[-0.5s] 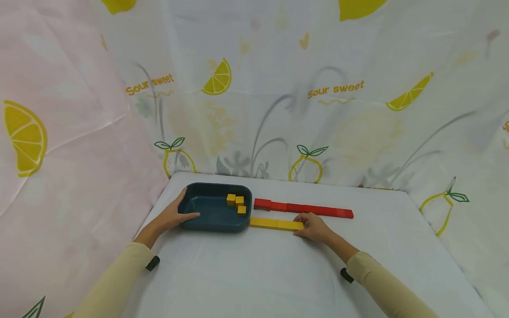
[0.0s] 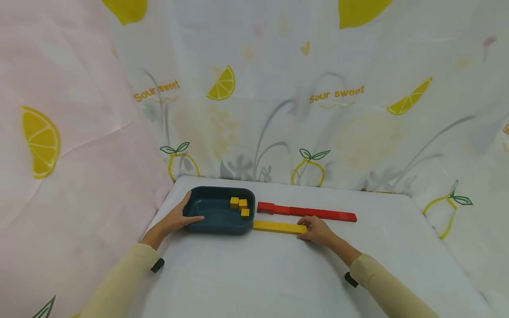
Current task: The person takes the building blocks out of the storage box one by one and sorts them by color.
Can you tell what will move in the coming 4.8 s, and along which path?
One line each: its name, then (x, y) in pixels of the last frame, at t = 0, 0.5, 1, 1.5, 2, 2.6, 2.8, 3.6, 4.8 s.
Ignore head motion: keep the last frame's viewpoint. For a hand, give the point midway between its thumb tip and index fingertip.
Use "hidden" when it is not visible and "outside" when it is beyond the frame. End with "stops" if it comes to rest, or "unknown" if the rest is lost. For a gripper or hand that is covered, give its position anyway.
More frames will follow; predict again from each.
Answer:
yellow cube block: (234, 202) (234, 202) (234, 202) (232, 202) (230, 203) (227, 206) (226, 204) (222, 200) (220, 203)
right hand: (293, 232) (287, 221) (229, 207) (220, 202) (221, 203) (220, 208) (219, 206) (214, 200) (210, 206)

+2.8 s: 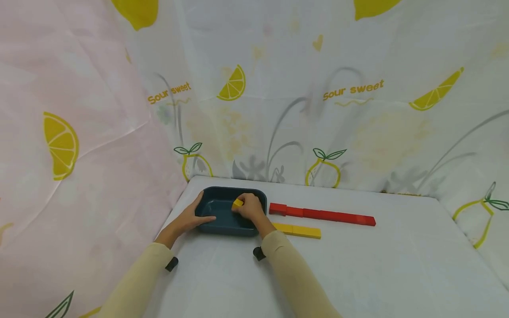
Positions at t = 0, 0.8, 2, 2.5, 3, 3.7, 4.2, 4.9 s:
yellow cube block: (237, 205) (233, 201) (231, 204) (232, 201) (231, 200) (235, 200) (244, 204) (287, 211)
right hand: (230, 206) (225, 201) (221, 206) (223, 204) (224, 203) (226, 204) (236, 208) (279, 214)

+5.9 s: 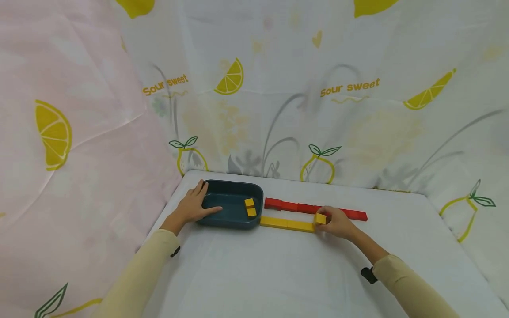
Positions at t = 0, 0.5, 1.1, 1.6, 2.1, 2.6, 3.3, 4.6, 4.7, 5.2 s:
right hand: (312, 222) (315, 230) (313, 230) (312, 230) (311, 229) (311, 229) (310, 229) (239, 196) (235, 195) (231, 201)

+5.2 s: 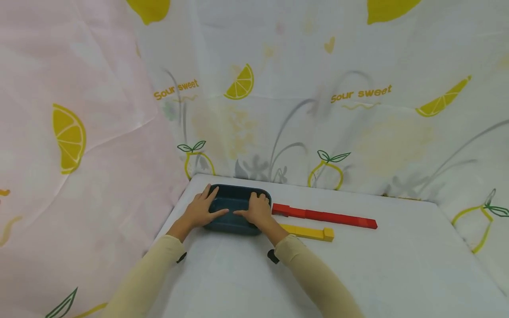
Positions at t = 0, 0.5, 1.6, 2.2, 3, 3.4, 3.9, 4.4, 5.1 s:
yellow cube block: (250, 209) (244, 211) (238, 210) (238, 207) (239, 204) (240, 204) (246, 205) (269, 208) (328, 211)
right hand: (239, 206) (238, 216) (230, 212) (228, 211) (230, 208) (231, 206) (237, 207) (260, 212) (320, 214)

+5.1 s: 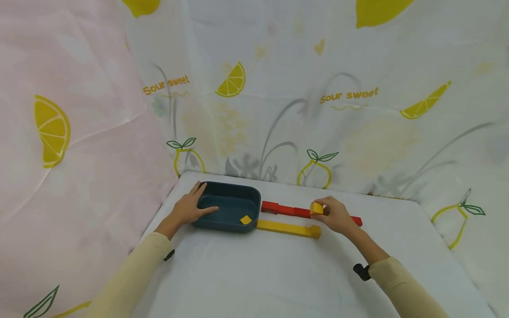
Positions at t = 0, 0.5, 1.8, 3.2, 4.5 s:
yellow cube block: (317, 208) (329, 226) (326, 231) stops
right hand: (308, 212) (321, 229) (320, 235) (319, 235) (323, 235)

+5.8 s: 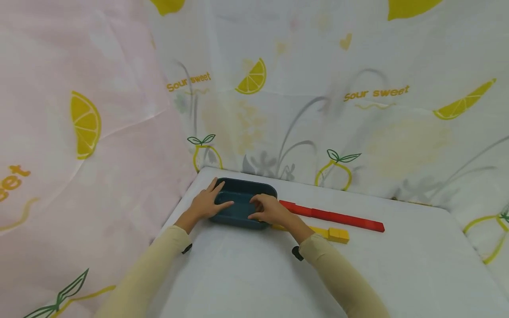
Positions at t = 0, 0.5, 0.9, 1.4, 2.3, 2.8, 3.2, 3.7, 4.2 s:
yellow cube block: hidden hidden hidden (251, 215) (247, 211) (248, 208) (247, 208) (249, 207) (268, 212)
right hand: (245, 212) (246, 213) (250, 214) (247, 216) (238, 213) (238, 210) (237, 211) (239, 209) (260, 216)

